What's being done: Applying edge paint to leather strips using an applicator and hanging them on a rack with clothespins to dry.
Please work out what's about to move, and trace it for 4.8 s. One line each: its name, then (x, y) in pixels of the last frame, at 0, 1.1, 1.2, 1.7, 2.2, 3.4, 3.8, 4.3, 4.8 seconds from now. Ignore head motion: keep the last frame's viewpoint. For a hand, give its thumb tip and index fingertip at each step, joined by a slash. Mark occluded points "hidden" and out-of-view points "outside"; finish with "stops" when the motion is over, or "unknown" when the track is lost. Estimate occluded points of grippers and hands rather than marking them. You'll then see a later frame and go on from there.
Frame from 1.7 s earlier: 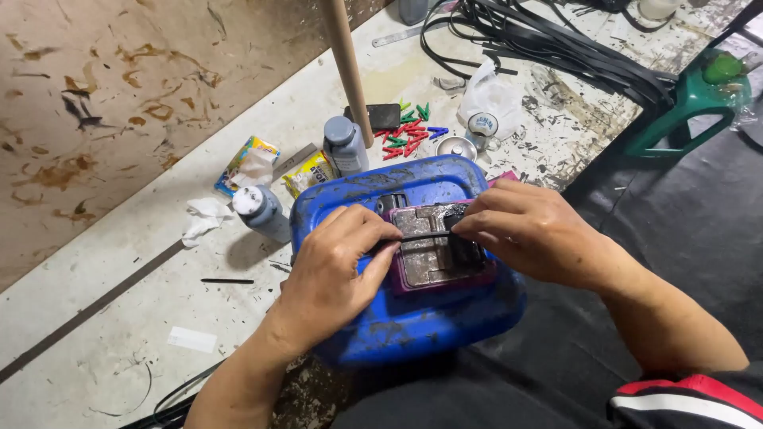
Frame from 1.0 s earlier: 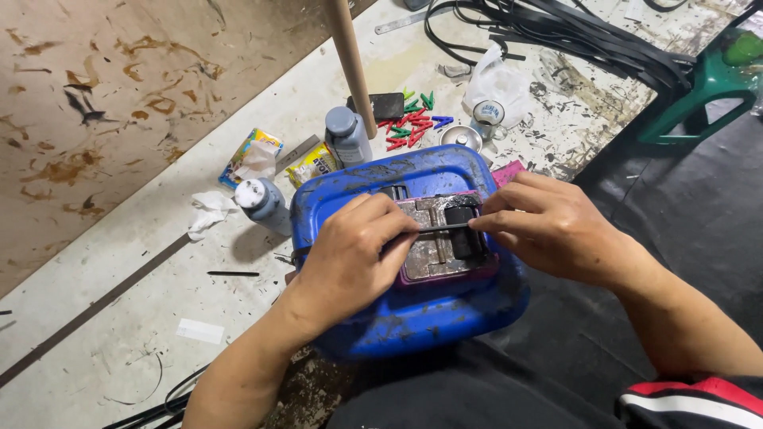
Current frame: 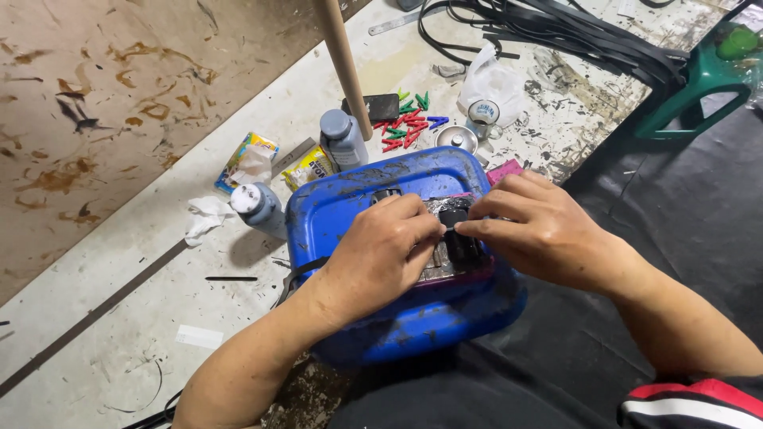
black leather strip: (449, 229) (454, 231) (463, 229) stops
right hand: (479, 230)/(461, 230) (483, 232)/(468, 231) (514, 232)/(491, 225) (517, 232)/(495, 225) (505, 239)/(489, 229) (491, 228)/(489, 226) (506, 224)/(506, 227) (497, 225)/(504, 226) (488, 230)/(496, 228)

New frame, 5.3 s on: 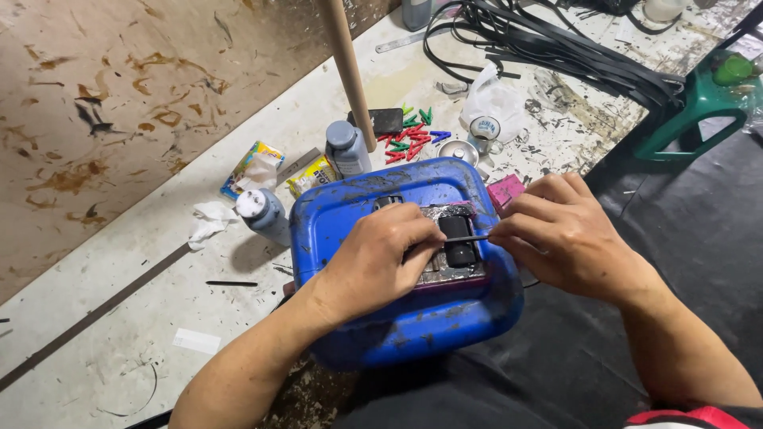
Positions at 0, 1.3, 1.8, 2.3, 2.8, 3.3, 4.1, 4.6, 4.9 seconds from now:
right hand: (493, 238)/(497, 237) (472, 237)/(481, 236) (462, 236)/(475, 234) (471, 235)/(475, 234) (468, 233)/(471, 237) (473, 236)/(475, 235) (481, 234)/(487, 233) (482, 237)/(485, 234) (508, 230)/(517, 228)

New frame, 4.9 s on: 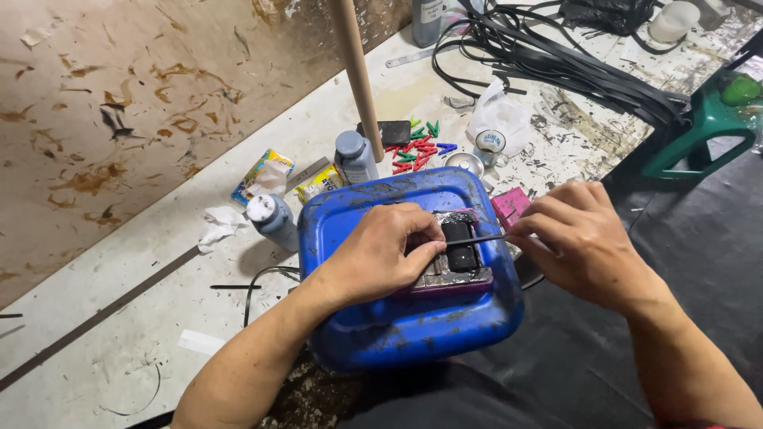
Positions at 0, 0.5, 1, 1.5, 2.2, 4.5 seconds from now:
black leather strip: (472, 241) (472, 241) (470, 241) (458, 245) (476, 245) (484, 337)
left hand: (441, 245)/(437, 249) (441, 247)/(437, 250) (441, 247)/(437, 249) (441, 248)/(437, 251) (446, 251)/(463, 245) outside
right hand: (507, 237)/(516, 236) (507, 238)/(515, 236) (497, 240)/(503, 239) (477, 244)/(480, 240) (492, 238)/(501, 245) (487, 337)/(498, 341)

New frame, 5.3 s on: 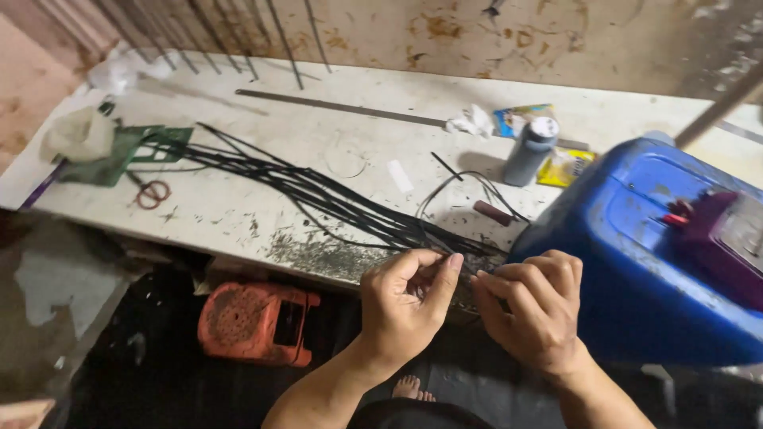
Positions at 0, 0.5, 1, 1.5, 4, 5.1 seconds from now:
black leather strip: (467, 272) (358, 300) (263, 353) (198, 372) outside outside
left hand: (459, 262)/(449, 273) (322, 310)/(336, 333) (158, 414)/outside outside outside outside
right hand: (478, 272)/(487, 288) (376, 304)/(387, 289) (320, 324)/(330, 317) (277, 332)/(284, 330) outside outside

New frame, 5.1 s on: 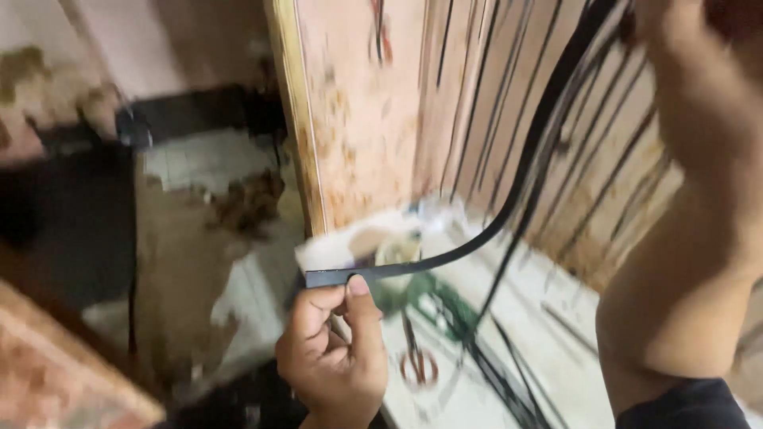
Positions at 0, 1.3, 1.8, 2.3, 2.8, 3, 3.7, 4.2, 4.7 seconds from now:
black leather strip: (542, 125) outside outside outside outside outside outside outside outside
right hand: outside/(665, 32) outside outside outside outside outside outside outside outside

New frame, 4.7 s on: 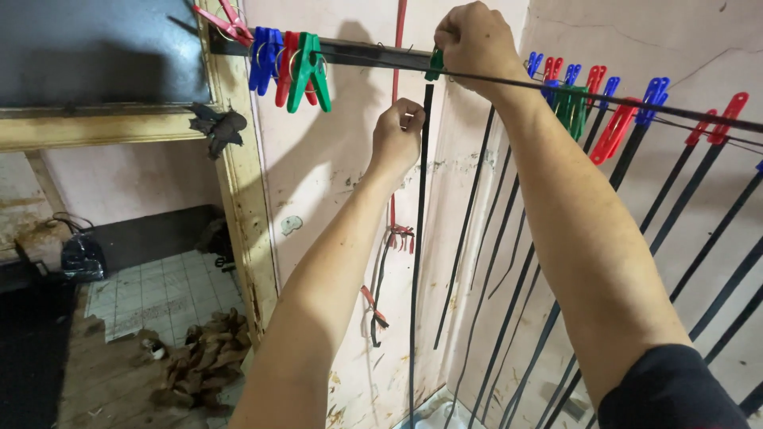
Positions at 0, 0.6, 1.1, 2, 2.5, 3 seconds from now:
black leather strip: (417, 250) (407, 259) (404, 258) (395, 249) (400, 283) (400, 283)
green clothespin: (435, 62) (435, 66) (434, 69) (415, 53) (425, 61) (425, 61)
left hand: (417, 114)/(423, 120) (419, 112)/(427, 116) (419, 109)/(426, 116) (408, 155)/(401, 151) (466, 221)/(443, 189) (565, 357)/(543, 304)
right hand: (456, 43)/(441, 50) (434, 44)/(434, 53) (434, 42)/(441, 60) (409, 43)/(424, 41) (468, 74)/(517, 104) (613, 117)/(666, 105)

